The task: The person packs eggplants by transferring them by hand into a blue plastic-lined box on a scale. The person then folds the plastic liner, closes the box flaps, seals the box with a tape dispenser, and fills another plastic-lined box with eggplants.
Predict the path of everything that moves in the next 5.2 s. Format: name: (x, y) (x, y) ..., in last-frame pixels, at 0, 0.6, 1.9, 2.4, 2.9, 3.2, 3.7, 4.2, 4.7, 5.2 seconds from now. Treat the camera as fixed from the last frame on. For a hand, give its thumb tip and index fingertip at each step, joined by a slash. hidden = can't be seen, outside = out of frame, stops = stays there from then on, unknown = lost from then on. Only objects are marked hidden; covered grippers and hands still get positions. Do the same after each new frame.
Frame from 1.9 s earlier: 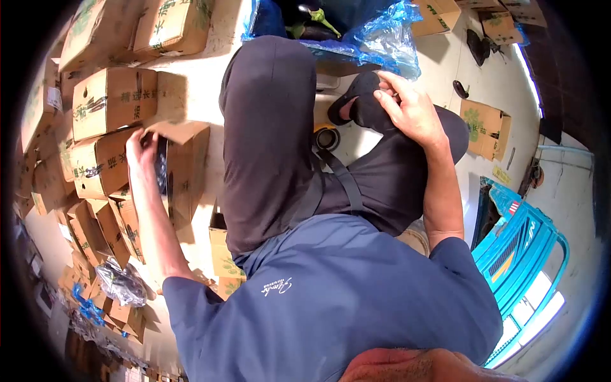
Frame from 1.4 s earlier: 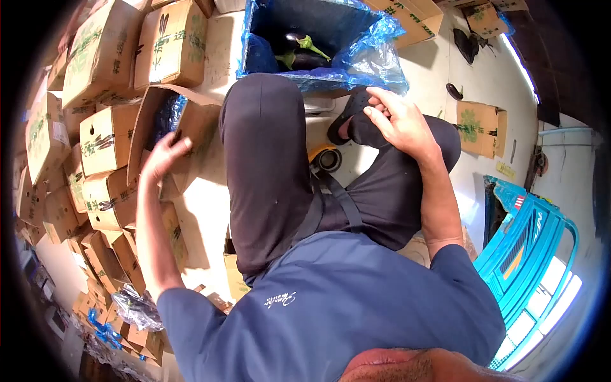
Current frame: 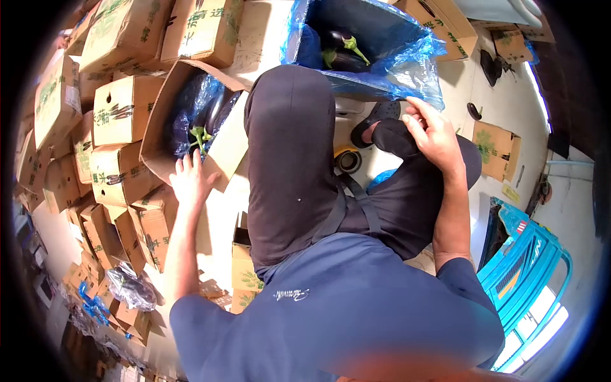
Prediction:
large purple eggplant: hidden hidden (185, 119) (188, 122) (177, 126) (192, 122) (254, 0) (389, 23) (426, 10) (333, 44)
left hand: (215, 174)/(193, 150) (205, 181)/(185, 164) (198, 115)/(181, 104) (207, 111)/(195, 110) (162, 136)/(189, 125) (169, 134)/(211, 119) (224, 5)/outside (375, 17)/(380, 5) outside (315, 76)/(290, 56)
right hand: (406, 119)/(409, 101) (408, 126)/(409, 107) (398, 118)/(400, 99) (394, 119)/(396, 100) (391, 117)/(393, 98) (392, 113)/(393, 94) (417, 108)/(422, 94) (428, 102)/(428, 84) (436, 18)/(431, 1) (363, 68)/(355, 56)

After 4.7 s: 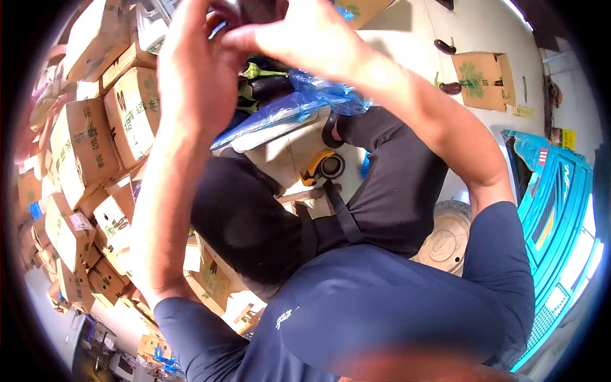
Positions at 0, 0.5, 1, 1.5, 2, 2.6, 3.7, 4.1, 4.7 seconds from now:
large purple eggplant: (250, 13) (226, 91) (252, 111) (254, 105) stops
dark purple eggplant: (181, 196) (181, 196) (181, 196) (181, 193) (107, 203) (216, 44) (265, 79) (277, 61) (277, 60)
left hand: (213, 10)/outside (217, 148)/(191, 141) (165, 198)/(162, 197) (187, 193)/(185, 190) (104, 228)/(109, 187) (250, 102)/(242, 103) (255, 62)/(259, 64) (258, 74)/(253, 58) (198, 118)/(181, 102)
right hand: (231, 38)/(229, 10) (259, 106)/(252, 92) (249, 120)/(249, 97) (256, 90)/(252, 68) (182, 152)/(164, 119) (251, 68)/(239, 41) (274, 59)/(267, 81) (261, 76)/(266, 89) outside

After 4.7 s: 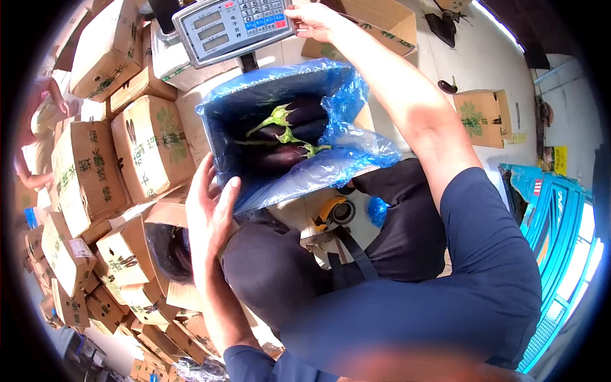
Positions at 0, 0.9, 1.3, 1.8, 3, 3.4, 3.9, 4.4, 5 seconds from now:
box lined with bright blue plastic: (282, 132) (282, 132) (286, 133) (290, 132) (287, 135) (287, 130) (291, 141) stops
left hand: (235, 179)/(211, 155) (225, 175)/(214, 162) (236, 143)/(205, 168) (223, 145)/(216, 167) (229, 139)/(214, 167) (225, 138)/(213, 164) (206, 169)/(203, 169) (204, 186)/(206, 182) (209, 174)/(203, 180)
right hand: (280, 13)/(276, 12) (280, 18)/(277, 13) (350, 104)/(369, 88) (348, 102)/(375, 89) (320, 175)/(318, 152) (348, 107)/(369, 86) (375, 122)/(377, 117) (381, 122)/(382, 123) (376, 122)/(378, 123)

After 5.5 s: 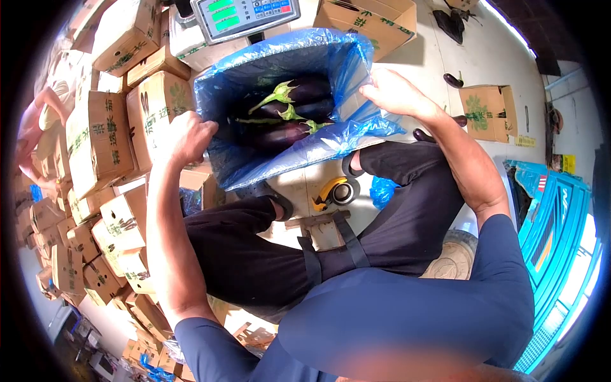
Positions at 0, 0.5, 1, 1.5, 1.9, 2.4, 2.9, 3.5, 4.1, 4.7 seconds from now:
slender purple eggplant: hidden hidden hidden hidden hidden hidden hidden hidden (180, 217) (142, 217)
left hand: (209, 130)/(204, 136) (216, 124)/(207, 143) (178, 89)/(170, 125) (212, 83)/(201, 86) (222, 79)/(211, 84) (208, 79)/(198, 84) (203, 84)/(193, 87) (160, 224)/(164, 218) (188, 224)/(174, 231) (121, 233)/(147, 216)
right hand: (363, 86)/(368, 90) (349, 92)/(360, 91) (385, 37)/(391, 47) (337, 41)/(336, 33) (279, 4)/outside outside (306, 11)/(311, 8) (389, 122)/(383, 102) (389, 115)/(392, 97) (375, 118)/(376, 98)

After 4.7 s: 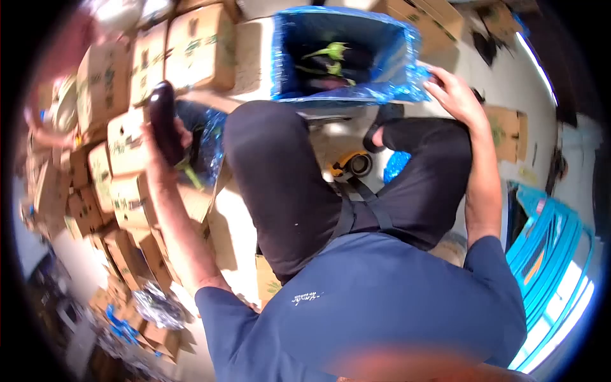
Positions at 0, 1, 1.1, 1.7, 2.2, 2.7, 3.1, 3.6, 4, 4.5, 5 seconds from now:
slender purple eggplant: (165, 122) (366, 66) (366, 65) (358, 72) stops
plump glossy purple eggplant: hidden hidden hidden hidden hidden (208, 165) (211, 155) (201, 153) (208, 110) (343, 30) (386, 34)
left hand: (138, 127)/(174, 119) (372, 75)/(377, 62) (371, 75)/(375, 58) (202, 158)/(199, 161) (205, 148)/(192, 146) (197, 160)/(197, 159) (204, 146)/(210, 151) (184, 171)/(201, 156) (181, 124)/(213, 99) (211, 51)/(244, 44) (371, 82)/(348, 50)
right hand: (426, 85)/(428, 72) (451, 99)/(451, 79) (449, 97)/(448, 77) (438, 81)/(438, 69) (437, 78)/(439, 68) (436, 79)/(437, 69) (436, 80)/(437, 70) (428, 77)/(429, 68) (413, 56)/(419, 21) (372, 85)/(359, 49) (385, 69)/(375, 60)

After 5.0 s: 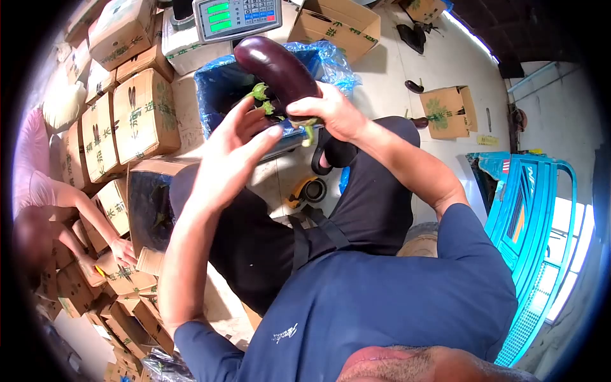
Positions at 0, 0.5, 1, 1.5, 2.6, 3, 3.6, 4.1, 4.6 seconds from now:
slender purple eggplant: (285, 106) (285, 106) (284, 107) (283, 108) (333, 82) (330, 95) (325, 71) (317, 56) (377, 46)
plump glossy purple eggplant: (279, 76) (266, 64) (210, 44) (263, 55) (288, 107) stops
left hand: (277, 126)/(256, 99) (279, 87)/(258, 62) (223, 62)/(208, 37) (260, 80)/(247, 47) (276, 123)/(286, 97) (283, 114)/(294, 88) (217, 10)/(217, 5) (192, 35)/(191, 31) (196, 72)/(187, 72)
right hand: (292, 107)/(284, 99) (303, 121)/(300, 96) (284, 111)/(284, 101) (289, 113)/(294, 108) (350, 84)/(344, 63) (342, 101)/(333, 82) (333, 78)/(331, 53) (316, 58)/(328, 46) (375, 22)/(372, 21)

